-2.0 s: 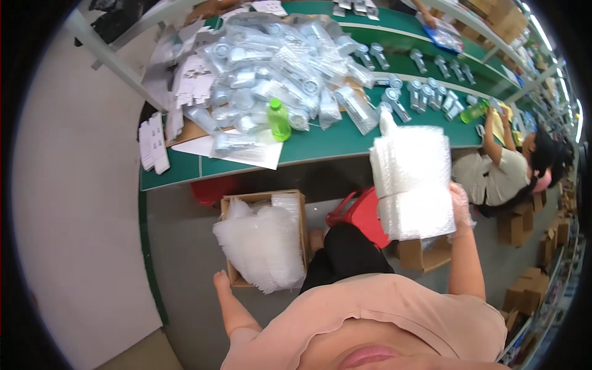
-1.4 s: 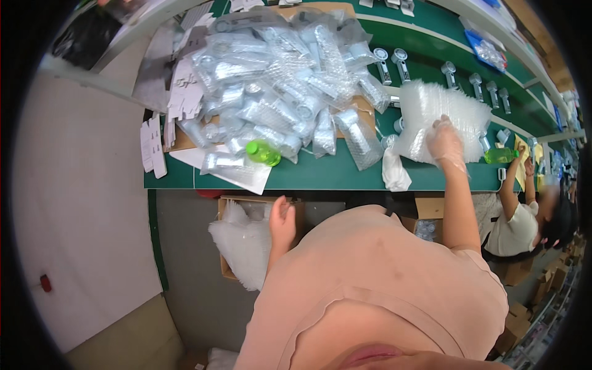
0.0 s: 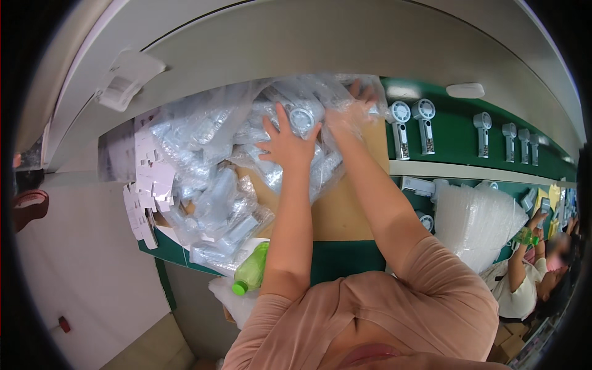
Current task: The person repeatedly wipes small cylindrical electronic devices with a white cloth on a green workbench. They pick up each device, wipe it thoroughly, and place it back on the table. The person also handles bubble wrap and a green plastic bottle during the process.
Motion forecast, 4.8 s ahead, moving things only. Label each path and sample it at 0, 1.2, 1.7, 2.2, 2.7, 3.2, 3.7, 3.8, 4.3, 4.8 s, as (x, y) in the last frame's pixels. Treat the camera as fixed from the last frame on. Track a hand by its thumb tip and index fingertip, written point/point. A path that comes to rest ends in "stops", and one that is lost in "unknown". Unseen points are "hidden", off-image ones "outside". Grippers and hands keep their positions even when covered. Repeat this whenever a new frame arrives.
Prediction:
bundle of bubble wrap bags: (475, 225) (475, 225) (475, 225) (475, 225) (479, 241) (261, 204) (221, 219) (225, 216) (231, 230) (222, 191)
green plastic bottle: (252, 269) (252, 269) (251, 251) (243, 256) (250, 249) (291, 261) (294, 277) stops
light blue handheld fan: (400, 128) (368, 167) (359, 206) stops
light blue handheld fan: (425, 125) (393, 164) (383, 193) stops
left hand: (317, 129)/(277, 107) (330, 282)/(318, 264) (273, 241)/(236, 247) (267, 262)/(245, 267) (285, 256)/(257, 263) (308, 248)/(277, 240) (297, 258)/(262, 250) (286, 258)/(257, 254) (240, 264)/(232, 260) (260, 214)/(244, 192)
right hand: (325, 100)/(355, 81) (356, 189)/(380, 171) (401, 279)/(406, 251) (491, 302)/(503, 281) (506, 236)/(509, 229) (280, 218)/(277, 185) (266, 208)/(252, 189) (289, 203)/(281, 182) (351, 193)/(349, 181) (280, 126)/(280, 105)

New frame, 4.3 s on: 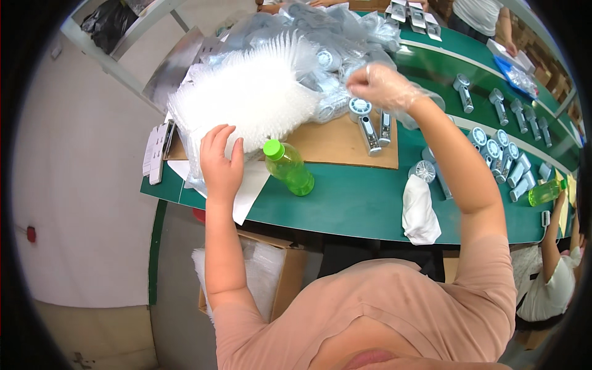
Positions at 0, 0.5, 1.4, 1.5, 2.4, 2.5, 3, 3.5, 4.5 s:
bundle of bubble wrap bags: (245, 100) (246, 102) (251, 100) (251, 100) (247, 103) (242, 105) (239, 115) (224, 101) (253, 89)
pile of bubble-wrapped fans: (324, 46) (324, 46) (317, 50) (318, 49) (314, 62) (311, 62) (357, 53) stops
left hand: (238, 140)/(233, 128) (273, 120)/(266, 87) (251, 153)/(238, 119) (250, 154)/(236, 120) (248, 156)/(235, 121) (245, 158)/(234, 122) (258, 149)/(245, 120) (162, 82)/(163, 85) (192, 88)/(207, 79)
right hand: (353, 89)/(352, 87) (303, 66)/(305, 58) (360, 28)/(383, 28) (357, 37)/(378, 34) (361, 41)/(373, 33) (359, 43)/(370, 35) (308, 59)/(308, 55) (304, 54)/(307, 52) (488, 151)/(488, 148)

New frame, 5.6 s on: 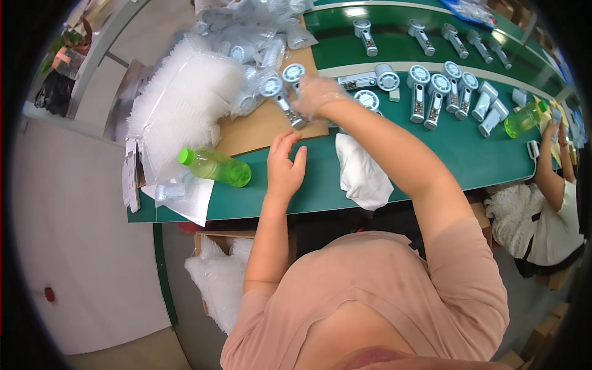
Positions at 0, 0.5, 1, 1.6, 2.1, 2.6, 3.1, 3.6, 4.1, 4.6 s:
bundle of bubble wrap bags: (183, 104) (183, 104) (183, 104) (178, 95) (170, 122) (189, 118) stops
white cloth: (363, 174) (356, 175) (351, 137) (346, 130) (340, 123) (346, 129) (336, 147) (341, 145) (392, 171) (384, 212)
light blue handheld fan: (352, 128) (352, 128) (352, 128) hidden hidden (349, 162) (352, 141) (352, 144) (385, 133) (361, 188)
light blue handheld fan: (296, 80) (294, 91) stops
bubble wrap bag: hidden hidden hidden (236, 69) (268, 130) (293, 149) (288, 153) (288, 153) (296, 151) (299, 155)
left hand: (299, 149)/(296, 137) (331, 163)/(330, 159) (247, 165)/(245, 158) (229, 84)/(231, 48) (194, 104)/(196, 64) (325, 182)/(317, 170) (353, 190)/(341, 181) (335, 182)/(349, 197) (334, 181)/(325, 178) (326, 185)/(328, 183)
right hand: (297, 103)/(312, 84) (360, 176)/(364, 174) (346, 160)/(366, 146) (246, 72)/(252, 69) (325, 164)/(331, 155) (340, 151)/(357, 135) (359, 141)/(347, 129) (369, 136)/(338, 132) (385, 176)/(386, 153) (384, 216)/(374, 193)

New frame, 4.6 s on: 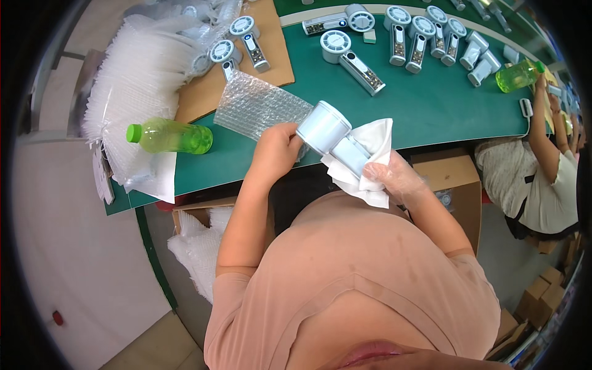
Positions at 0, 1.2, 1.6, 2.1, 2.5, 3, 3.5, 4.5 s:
white cloth: (365, 165) (325, 165) (341, 140) (353, 146) (365, 153) (368, 143) (422, 54) (445, 60)
light blue handheld fan: (337, 139) (289, 144) (323, 108) (332, 115) (330, 137) (318, 90) outside hidden
bubble wrap bag: (262, 109) (237, 112) (275, 32) (305, 84) (322, 108) (322, 103) outside hidden
left hand: (297, 138)/(299, 136) (285, 154)/(288, 150) (291, 128)/(278, 111) (318, 113)/(316, 101) (299, 95)/(308, 96) (295, 84)/(293, 93) outside outside/(289, 1)
right hand: (366, 170)/(352, 144) (309, 150)/(308, 158) (346, 123)/(327, 126) (349, 132)/(335, 140) (346, 153)/(344, 116) (353, 146)/(359, 126) (447, 40)/(429, 31) (473, 64)/(451, 35)

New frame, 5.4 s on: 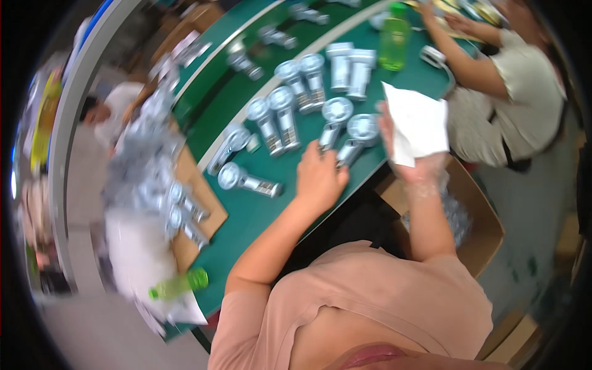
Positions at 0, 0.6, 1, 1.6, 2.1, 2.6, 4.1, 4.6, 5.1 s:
green plastic bottle: (180, 285) (182, 277) (228, 257) (180, 281) (177, 287) stops
white cloth: (416, 125) (270, 180) (257, 215) (274, 201) (340, 148) (230, 227) (277, 213) (231, 227) (189, 217)
light blue handheld fan: (185, 227) (185, 227) (185, 227) (185, 227) (185, 227) (244, 248) (274, 175) (228, 184) (179, 190)
light blue handheld fan: (333, 122) (284, 166) stops
bubble wrap bag: hidden hidden hidden hidden hidden hidden (159, 222) (159, 212) (175, 217)
left hand: (350, 170)/(338, 153) (193, 273)/(171, 277) (242, 260)/(232, 236) (190, 271)/(173, 277) (207, 231)/(191, 237) (244, 272)/(246, 261) (172, 223)/(173, 222) (172, 217)/(173, 216) (160, 231)/(175, 207)
right hand: (440, 115)/(413, 93) (300, 140)/(264, 145) (256, 201)/(249, 199) (284, 171)/(265, 170) (369, 129)/(345, 119) (226, 218)/(214, 214) (266, 222)/(266, 205) (225, 240)/(216, 217) (184, 227)/(178, 214)

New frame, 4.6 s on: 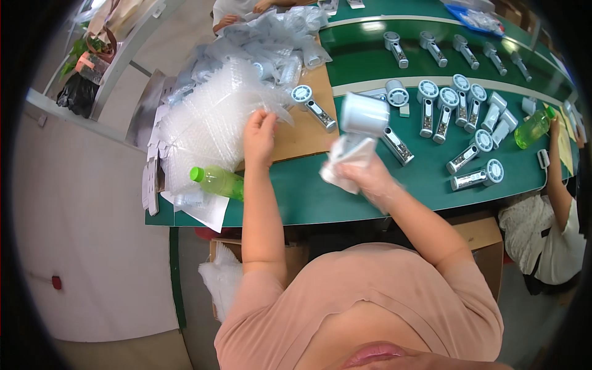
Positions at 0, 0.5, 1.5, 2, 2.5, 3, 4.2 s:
white cloth: (347, 162) (298, 125) (397, 206) (376, 224) (359, 217) (376, 227) (362, 205)
light blue handheld fan: (361, 125) (296, 96) (387, 166) (354, 202) (347, 200) (351, 208) (349, 171)
bubble wrap bag: (264, 100) (272, 117) (316, 157) (315, 163) (327, 153) (310, 171) (332, 159)
left hand: (273, 114)/(274, 114) (248, 118)/(277, 108) (338, 183)/(336, 179) (336, 187)/(337, 187) (337, 179)/(339, 177) (332, 189)/(333, 192) (344, 196)/(341, 194)
right hand: (334, 169)/(333, 144) (286, 131)/(287, 115) (390, 199)/(388, 188) (365, 218)/(363, 223) (351, 215)/(349, 215) (366, 224)/(365, 224) (366, 183)/(351, 197)

